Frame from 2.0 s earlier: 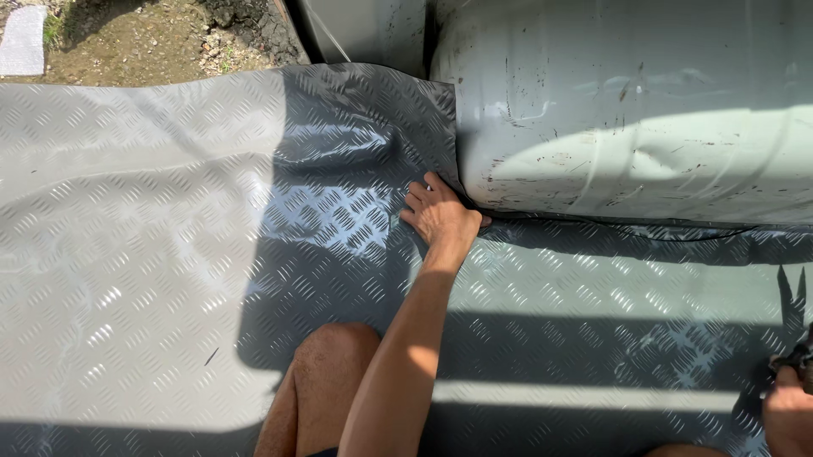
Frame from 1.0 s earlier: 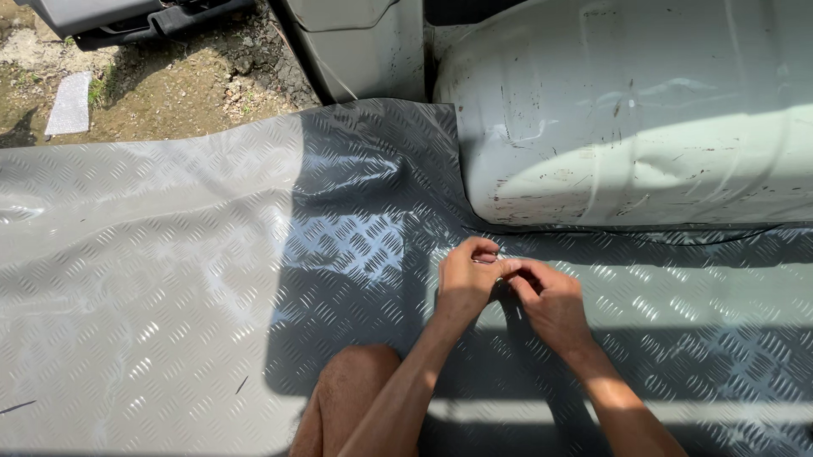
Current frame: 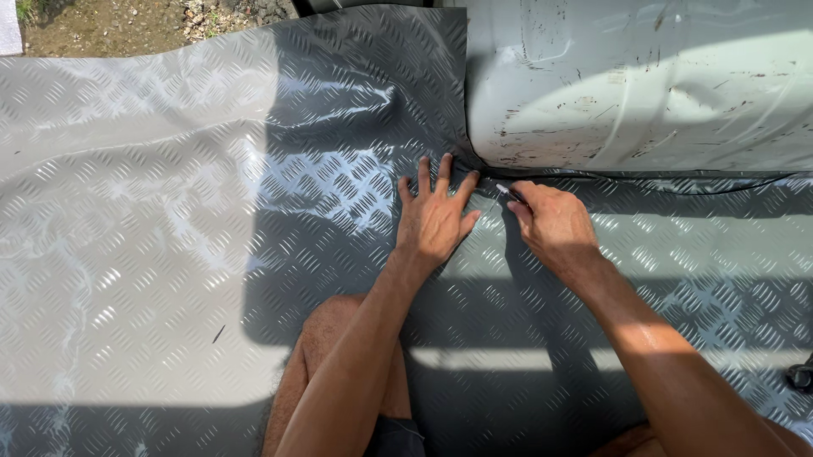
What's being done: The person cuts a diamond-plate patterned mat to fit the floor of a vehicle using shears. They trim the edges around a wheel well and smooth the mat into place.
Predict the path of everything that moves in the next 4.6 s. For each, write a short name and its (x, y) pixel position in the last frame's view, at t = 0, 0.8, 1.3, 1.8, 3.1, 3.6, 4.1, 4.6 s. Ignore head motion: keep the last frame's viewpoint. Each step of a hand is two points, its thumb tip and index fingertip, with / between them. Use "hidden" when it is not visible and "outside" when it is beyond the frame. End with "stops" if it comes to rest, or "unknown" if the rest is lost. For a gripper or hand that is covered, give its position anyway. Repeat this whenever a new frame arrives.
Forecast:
large metal shears: (802, 373) (802, 373) (802, 373) (802, 373) (802, 373) (802, 373) (802, 373) outside
small black and white marker: (511, 193) (449, 162) (480, 184) (514, 191) (486, 181) (587, 213) (681, 295) (627, 409)
left hand: (483, 214)/(470, 169) (448, 207)/(434, 138) (447, 223)/(434, 139) (469, 233)/(482, 183) (476, 237)/(480, 187) (473, 234)/(477, 183) (459, 226)/(463, 176) (483, 191)/(502, 169)
right hand: (509, 202)/(517, 192) (451, 173)/(458, 173) (479, 188)/(486, 188) (515, 201)/(520, 189) (492, 195)/(498, 188) (593, 226)/(595, 217) (698, 302)/(705, 285) (781, 357)/outside

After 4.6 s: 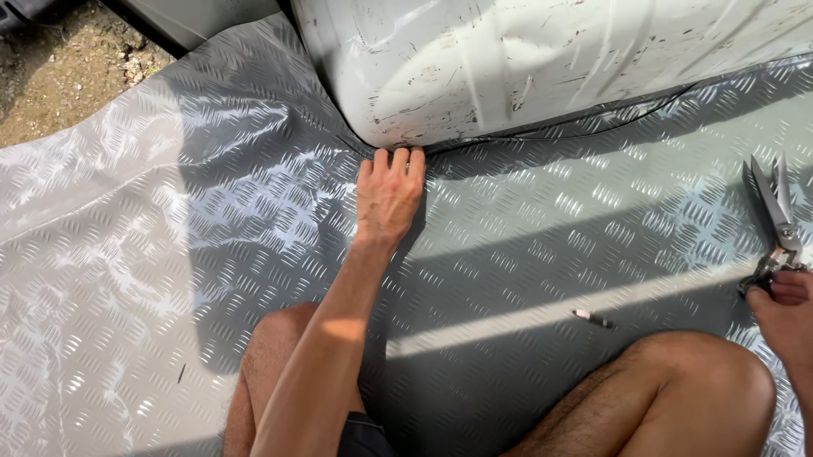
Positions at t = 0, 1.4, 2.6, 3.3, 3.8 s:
grey diamond-plate mat: (260, 260) (268, 273) (277, 268) (278, 264) (261, 264)
large metal shears: (783, 236) (767, 224) (536, 118) (534, 119) (519, 136)
left hand: (403, 177)/(413, 152) (492, 120)/(493, 136) (552, 90)/(534, 103) (544, 90)/(529, 98) (525, 96)/(511, 111)
right hand: (744, 268)/(775, 258) (739, 265)/(756, 230) (615, 130)/(604, 112) (621, 127)/(594, 98) (596, 144)/(582, 119)

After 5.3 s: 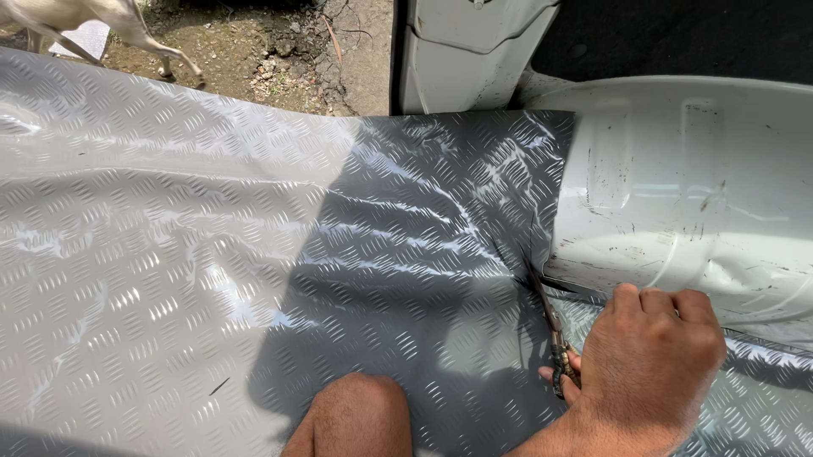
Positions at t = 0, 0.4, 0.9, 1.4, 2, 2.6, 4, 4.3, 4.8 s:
grey diamond-plate mat: (343, 311) (341, 308) (358, 287) (373, 286) (370, 292) (357, 284) (390, 323) (350, 307) (352, 308)
large metal shears: (555, 333) (538, 318) (531, 305) (525, 292) (531, 270) (516, 252) (607, 368) (576, 370) (599, 392)
thin strip of grey mat: (578, 291) (576, 284) (579, 273) (585, 271) (580, 256) (572, 259) hidden hidden hidden
left hand: (675, 340)/(673, 314) (686, 320)/(676, 314) (688, 326)/(679, 320) (691, 342)/(687, 343) (649, 377)/(645, 378) (553, 329)/(550, 331) (566, 327)/(576, 281) (497, 307)/(483, 253) (491, 298)/(480, 253)
right hand: (597, 346)/(601, 350) (633, 318)/(641, 332) (634, 324)/(645, 325) (637, 342)/(637, 346) (667, 353)/(655, 360) (480, 274)/(481, 274) (595, 419)/(601, 404) (587, 421)/(595, 406) (489, 321)/(504, 286)

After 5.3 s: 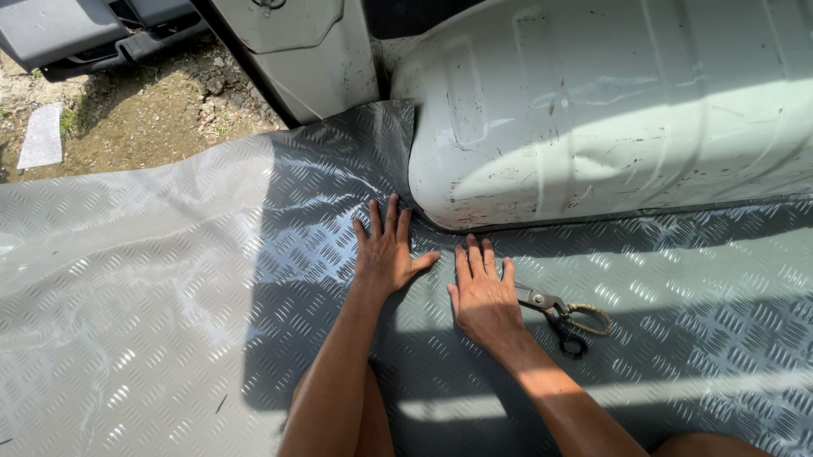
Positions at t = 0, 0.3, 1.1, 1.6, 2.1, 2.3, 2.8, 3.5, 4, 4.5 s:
grey diamond-plate mat: (299, 311) (305, 309) (374, 303) (392, 289) (314, 319) (297, 326) (291, 317) (287, 316) (301, 309) (307, 312)
large metal shears: (553, 308) (553, 308) (553, 308) (553, 308) (553, 308) (553, 308) (553, 308) (553, 308) (550, 304) (582, 335)
left hand: (444, 254)/(406, 207) (458, 236)/(400, 194) (525, 261)/(513, 228) (529, 268)/(511, 229) (524, 264)/(499, 232) (435, 241)/(405, 212) (441, 227)/(400, 184) (447, 228)/(402, 178) (446, 237)/(437, 224) (480, 267)/(476, 232)
right hand: (450, 285)/(459, 245) (470, 280)/(486, 240) (601, 248)/(622, 216) (634, 237)/(671, 209) (649, 240)/(690, 197) (651, 239)/(684, 202) (656, 240)/(693, 202) (644, 249)/(671, 217) (581, 348)/(583, 320) (610, 371)/(608, 349)

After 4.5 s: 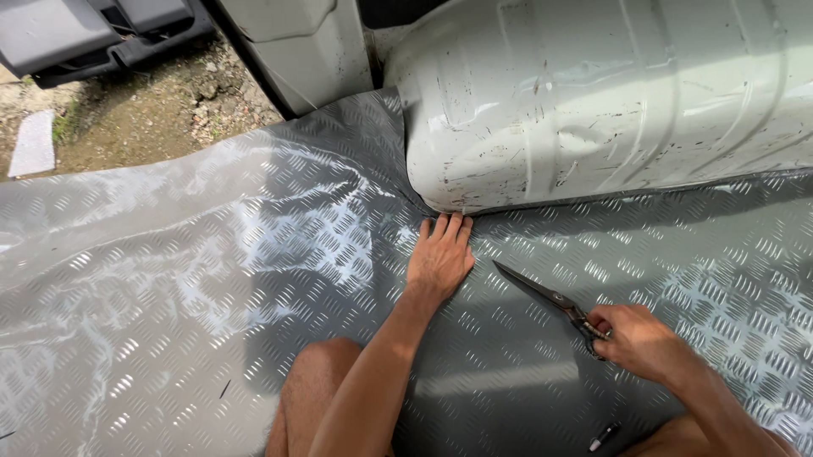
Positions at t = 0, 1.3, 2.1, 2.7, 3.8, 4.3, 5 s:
large metal shears: (568, 308) (527, 225) (526, 223) (535, 233) (526, 224) (526, 222) (517, 219)
left hand: (470, 249)/(465, 217) (433, 199)/(430, 214) (426, 207)/(432, 210) (431, 204)/(437, 214) (420, 204)/(432, 219) (422, 212)/(431, 226) (421, 211)/(430, 228)
right hand: (595, 343)/(594, 324) (567, 257)/(566, 234) (570, 258)/(568, 231) (576, 255)/(575, 248) (567, 257)/(559, 231) (570, 252)/(561, 228) (566, 250)/(558, 225)

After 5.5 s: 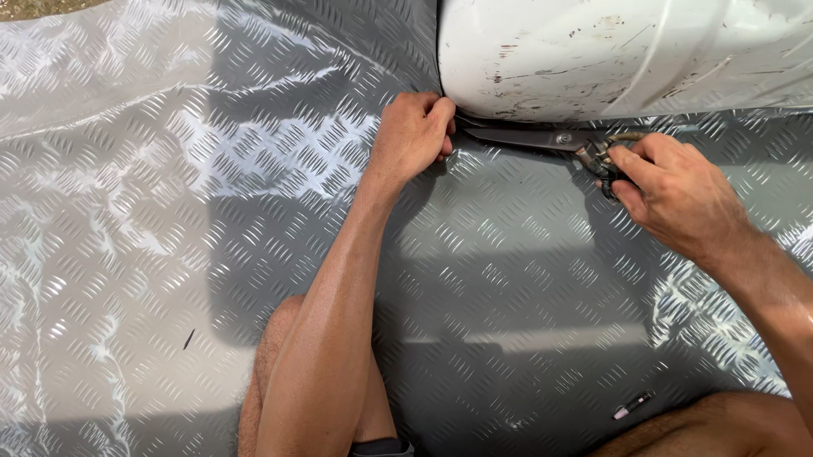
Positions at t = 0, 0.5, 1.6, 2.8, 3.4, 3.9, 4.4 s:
large metal shears: (565, 140) (562, 143) (549, 152) (533, 152) (519, 151) (506, 151) (486, 154)
left hand: (442, 109)/(453, 132) (443, 110)/(453, 132) (443, 102)/(450, 131) (372, 95)/(371, 106) (373, 93)/(369, 102) (372, 92)/(369, 101) (362, 71)/(362, 81)
right hand: (615, 192)/(617, 158) (607, 195)/(610, 164) (584, 201)/(584, 180) (563, 199)/(557, 183) (538, 198)/(534, 181) (518, 205)/(522, 184) (488, 205)/(496, 186)

